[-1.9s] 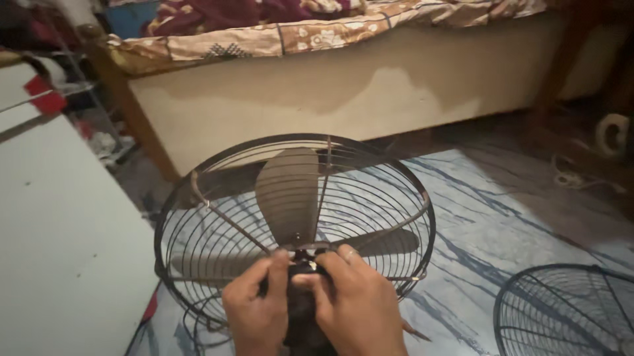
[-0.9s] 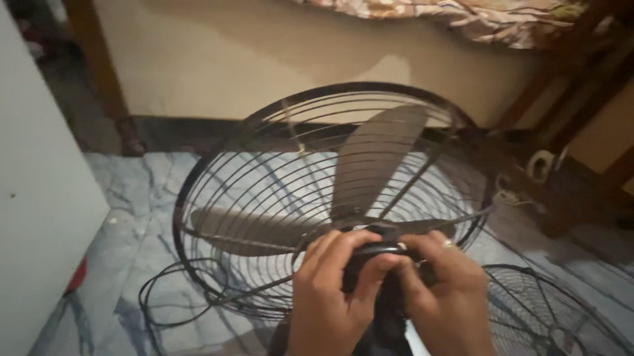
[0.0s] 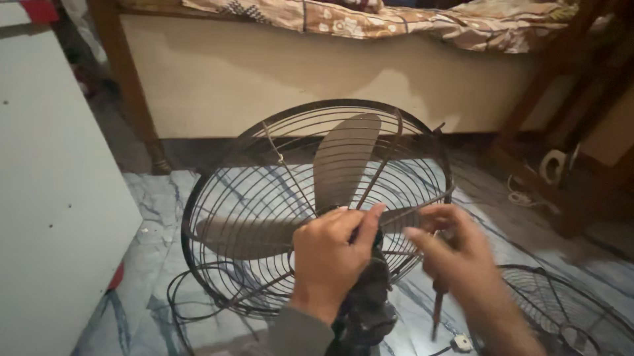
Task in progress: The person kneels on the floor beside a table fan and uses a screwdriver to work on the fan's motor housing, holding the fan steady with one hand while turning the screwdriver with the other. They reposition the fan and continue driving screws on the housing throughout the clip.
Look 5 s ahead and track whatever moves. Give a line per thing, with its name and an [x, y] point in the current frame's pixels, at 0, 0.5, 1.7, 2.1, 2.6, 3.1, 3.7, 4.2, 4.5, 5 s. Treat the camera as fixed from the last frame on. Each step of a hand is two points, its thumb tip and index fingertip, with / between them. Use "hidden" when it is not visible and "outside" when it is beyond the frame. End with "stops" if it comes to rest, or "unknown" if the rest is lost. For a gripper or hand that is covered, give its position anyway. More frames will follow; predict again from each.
black metal table fan: [331, 210] [317, 214] [327, 210] [326, 211] [319, 216] [321, 216] [321, 219] [317, 224] [319, 226] [324, 227]
dark-handled screwdriver: [441, 282] [472, 245] [439, 237] [419, 260] [473, 239] [473, 254] [471, 298] [450, 303] [454, 314] [466, 313]
left hand: [379, 208]/[369, 221] [396, 210]/[365, 233] [379, 206]/[363, 228] [377, 207]/[361, 231] [371, 206]/[359, 228] [369, 212]/[355, 237] [367, 218]/[353, 240] [358, 225]/[346, 246] [363, 228]/[349, 249] [372, 230]/[358, 252]
right hand: [413, 235]/[418, 223] [495, 206]/[483, 184] [453, 211]/[451, 190] [425, 235]/[420, 206] [504, 203]/[498, 185] [512, 227]/[510, 206] [521, 277]/[511, 255] [489, 291]/[483, 272] [492, 308]/[485, 287] [568, 289]/[516, 285]

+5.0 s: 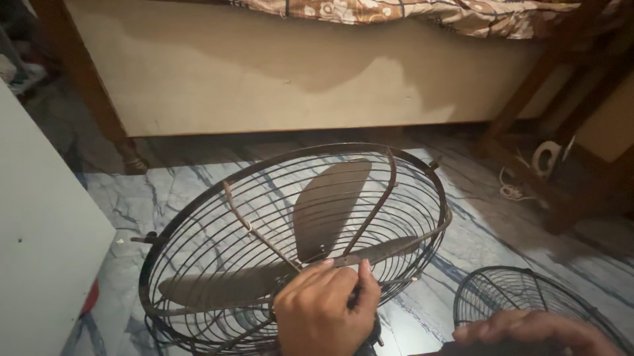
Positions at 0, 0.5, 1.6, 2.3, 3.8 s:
dark-handled screwdriver: [461, 350] [454, 347] [445, 341] [440, 324] [442, 355]
left hand: [363, 263]/[348, 288] [364, 262]/[351, 289] [367, 261]/[351, 287] [371, 260]/[358, 282] [384, 269]/[369, 298]
right hand: [567, 331]/[514, 326] [492, 340]/[491, 321] [471, 331]/[464, 315] [454, 321]/[445, 283] [447, 347]/[438, 334]

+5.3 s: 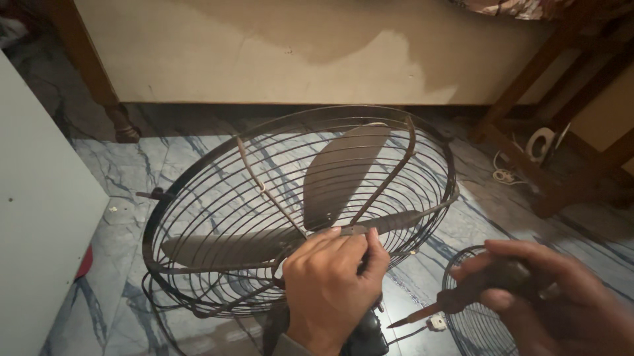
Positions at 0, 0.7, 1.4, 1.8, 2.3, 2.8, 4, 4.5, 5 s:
dark-handled screwdriver: [460, 296] [447, 314] [444, 319] [444, 318] [458, 310] stops
right hand: [488, 285]/[490, 247] [483, 313]/[463, 283] [492, 329]/[468, 302] [458, 318]/[460, 277] [485, 305]/[490, 273] [482, 305]/[488, 273] [477, 306]/[483, 279] stops

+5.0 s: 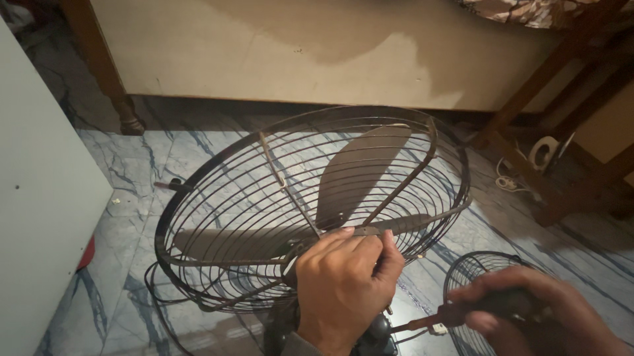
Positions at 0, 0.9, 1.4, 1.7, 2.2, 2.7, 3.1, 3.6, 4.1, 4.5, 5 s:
dark-handled screwdriver: [460, 312] [446, 317] [447, 313] [452, 312] [448, 323] [450, 318] [440, 315] stops
right hand: [477, 310]/[487, 285] [504, 260]/[465, 237] [512, 251]/[449, 243] [526, 253]/[465, 256] [586, 246]/[553, 291] [561, 241]/[541, 310] [560, 215]/[519, 292] [538, 219]/[502, 283] [539, 218]/[503, 283] [540, 219]/[501, 286] [544, 224]/[505, 290]

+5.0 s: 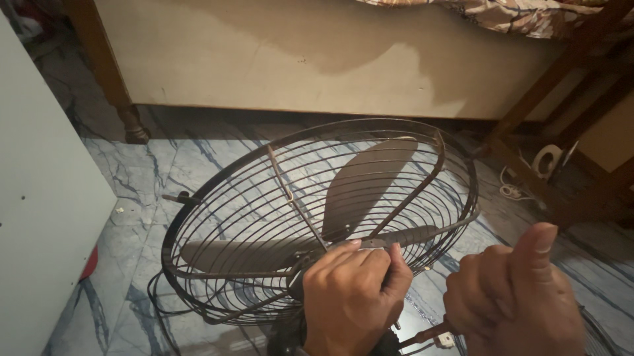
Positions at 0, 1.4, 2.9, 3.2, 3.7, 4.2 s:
dark-handled screwdriver: [446, 326] hidden [484, 314] [473, 318] [462, 321] [461, 318]
left hand: [399, 249]/[383, 277] [408, 270]/[394, 296] [393, 249]/[375, 279] [387, 249]/[371, 275] [391, 247]/[374, 275] [395, 248]/[378, 276]
right hand: [554, 236]/[515, 303] [546, 318]/[533, 344] [512, 292]/[492, 262] [524, 304]/[514, 277] [510, 316]/[498, 292] [502, 308]/[494, 284]

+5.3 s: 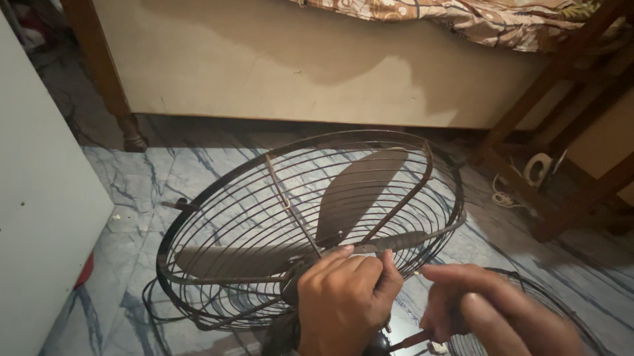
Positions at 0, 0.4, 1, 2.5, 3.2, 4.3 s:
dark-handled screwdriver: [436, 331] [428, 338] [418, 344] [423, 335] [414, 350] [473, 329]
right hand: [476, 295]/[437, 296] [494, 272]/[441, 308] [507, 278]/[469, 332] [489, 284]/[441, 325] [470, 270]/[477, 322] [537, 273]/[503, 269]

